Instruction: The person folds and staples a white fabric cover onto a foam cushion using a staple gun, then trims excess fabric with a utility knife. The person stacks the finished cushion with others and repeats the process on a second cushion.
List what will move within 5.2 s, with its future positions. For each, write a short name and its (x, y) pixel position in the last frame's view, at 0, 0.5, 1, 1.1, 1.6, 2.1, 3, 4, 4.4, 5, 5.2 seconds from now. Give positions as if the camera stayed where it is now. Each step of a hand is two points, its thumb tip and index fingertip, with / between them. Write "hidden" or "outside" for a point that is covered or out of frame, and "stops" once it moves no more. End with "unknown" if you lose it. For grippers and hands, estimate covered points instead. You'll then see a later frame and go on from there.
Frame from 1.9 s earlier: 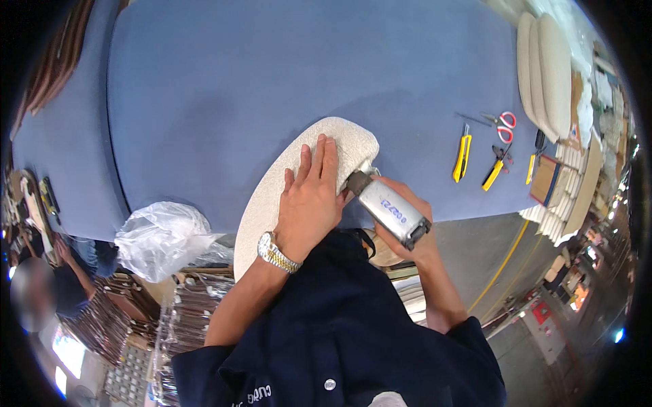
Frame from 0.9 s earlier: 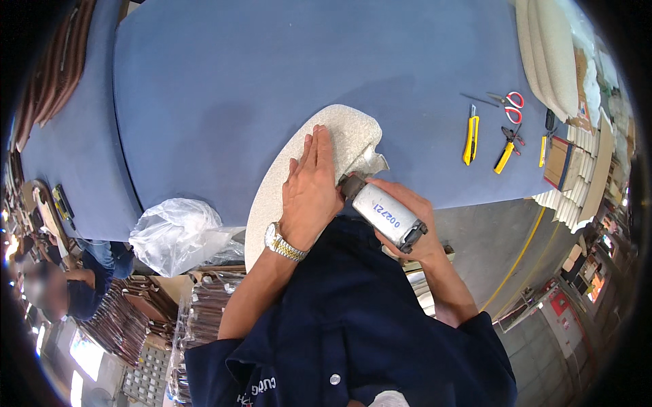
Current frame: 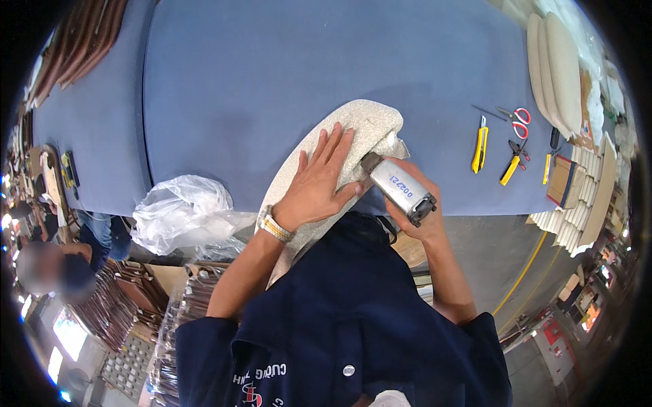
silver pneumatic staple gun: (398, 187) (386, 195) (382, 200) (381, 202) (382, 204) (379, 208) (386, 202) (371, 213) (369, 221) (369, 226) (362, 221)
left hand: (357, 183)/(348, 131) (334, 180)/(329, 128) (336, 181)/(330, 127) (334, 182)/(331, 128) (338, 183)/(336, 130) (337, 184)/(332, 131) (325, 160)/(325, 133) (325, 198)/(315, 147) (322, 202)/(315, 150) (330, 202)/(319, 151) (326, 199)/(318, 146)
right hand: (386, 202)/(388, 160) (374, 210)/(379, 164) (372, 213)/(376, 168) (370, 216)/(375, 170) (373, 216)/(374, 173) (371, 218)/(370, 177) (374, 218)/(373, 179) (362, 221)/(361, 182) (362, 230)/(357, 191) (362, 234)/(355, 196) (355, 228)/(352, 193)

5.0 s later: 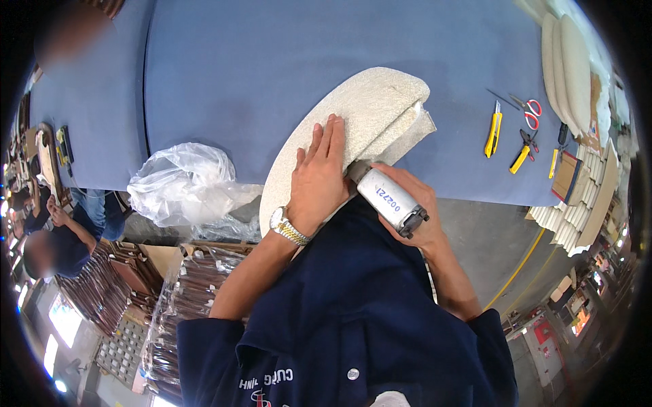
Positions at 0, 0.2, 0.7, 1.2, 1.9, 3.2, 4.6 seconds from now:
cream fabric-covered cushion: (339, 146) (338, 144) (369, 131) (378, 124) (379, 120) (374, 117) (368, 119)
silver pneumatic staple gun: (388, 198) (382, 193) (438, 144) (431, 145) (426, 158) (411, 177) (408, 179)
left hand: (344, 173)/(337, 118) (340, 170)/(336, 112) (374, 100)/(373, 76) (381, 142)/(367, 86) (371, 146)/(365, 89) (364, 151)/(354, 87) (354, 164)/(341, 107)
right hand: (380, 208)/(376, 165) (372, 201)/(373, 161) (422, 160)/(428, 126) (418, 160)/(424, 116) (417, 171)/(418, 126) (402, 194)/(401, 140) (395, 190)/(398, 146)

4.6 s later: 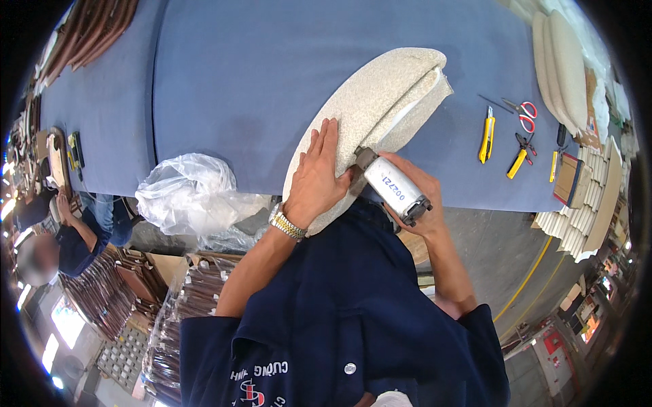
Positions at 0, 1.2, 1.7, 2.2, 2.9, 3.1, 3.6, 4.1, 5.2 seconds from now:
cream fabric-covered cushion: (357, 130) (357, 130) (362, 133) (361, 131) (360, 131) (360, 130) (358, 130) (342, 136) (351, 137)
silver pneumatic staple gun: (392, 185) (384, 195) (383, 193) (381, 193) (375, 204) (374, 209) (373, 211) (367, 200) (365, 216)
left hand: (345, 173)/(330, 120) (343, 173)/(332, 119) (355, 179)/(345, 116) (343, 186)/(324, 129) (335, 189)/(321, 132) (334, 192)/(323, 134) (337, 189)/(323, 132) (325, 203)/(318, 128) (327, 197)/(309, 148)
right hand: (381, 196)/(382, 153) (376, 208)/(372, 161) (373, 204)/(368, 163) (369, 206)/(370, 162) (366, 215)/(363, 169) (367, 219)/(361, 175) (364, 221)/(358, 179) (356, 211)/(349, 171) (361, 223)/(349, 186)

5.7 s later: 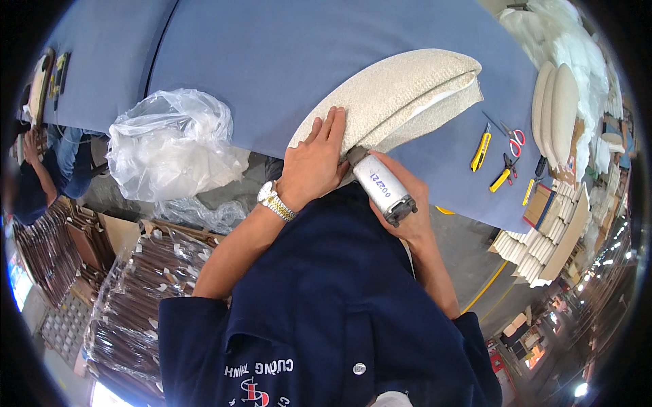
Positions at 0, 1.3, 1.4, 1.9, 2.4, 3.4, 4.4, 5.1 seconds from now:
cream fabric-covered cushion: (382, 107) (380, 111) (380, 112) (382, 112) (375, 114) (373, 115) (365, 113) (373, 108)
silver pneumatic staple gun: (382, 184) (374, 196) (372, 198) (365, 202) (359, 193) (350, 199) (353, 197) (448, 167)
left hand: (337, 163)/(340, 107) (330, 175)/(329, 116) (330, 176)/(329, 116) (330, 171)/(329, 114) (324, 180)/(315, 122) (317, 168)/(304, 119) (316, 184)/(313, 127) (313, 171)/(336, 138)
right hand: (372, 193)/(374, 154) (363, 206)/(365, 165) (362, 204)/(364, 164) (356, 212)/(359, 171) (351, 203)/(352, 163) (342, 212)/(342, 172) (342, 212)/(334, 167) (441, 173)/(458, 154)

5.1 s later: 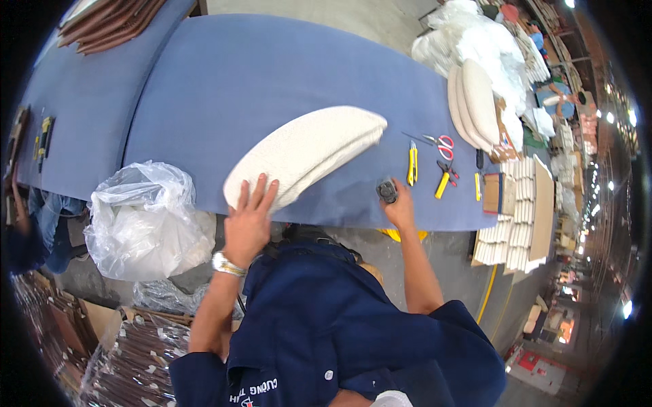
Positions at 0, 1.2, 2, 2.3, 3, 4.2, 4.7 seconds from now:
cream fabric-covered cushion: (301, 153) (287, 132) (325, 132) (328, 123) (335, 121) stops
silver pneumatic staple gun: (387, 191) (381, 176) stops
large yellow utility knife: (413, 165) (413, 165) (424, 109) (401, 77) (366, 65) (369, 67) (376, 78)
left hand: (265, 217)/(276, 182) (274, 92)/(253, 75) (317, 71)/(305, 68) (320, 66)/(311, 71) (322, 70)/(321, 75) (324, 71)/(323, 75) (316, 69)/(316, 74)
right hand: (383, 198)/(393, 177) (381, 163)/(380, 159) (426, 113)/(419, 98) (379, 80)/(375, 72) (346, 72)/(348, 57) (350, 73)/(348, 61) (355, 85)/(353, 72)

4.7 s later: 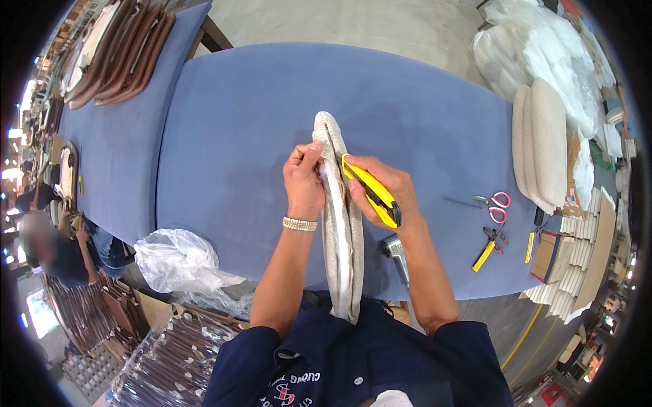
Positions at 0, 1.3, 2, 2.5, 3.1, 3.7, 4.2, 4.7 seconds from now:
cream fabric-covered cushion: (341, 217) (341, 226) (340, 225) (341, 230) (348, 233) stops
large yellow utility knife: (371, 190) (385, 235) (389, 295) (390, 297) (389, 323) (387, 331) (385, 343) (384, 352)
left hand: (314, 144)/(315, 150) (327, 166)/(322, 174) (305, 159)/(309, 172) (353, 235)/(342, 233) (329, 228)/(326, 232) (360, 272)/(346, 273) (349, 263)/(342, 269) (340, 251)/(334, 260)
right hand: (352, 183)/(350, 162) (360, 219)/(360, 197) (367, 280)/(370, 261) (368, 277)/(371, 257) (367, 306)/(370, 288) (367, 313)/(371, 296) (366, 328)/(369, 312) (365, 338)/(367, 323)

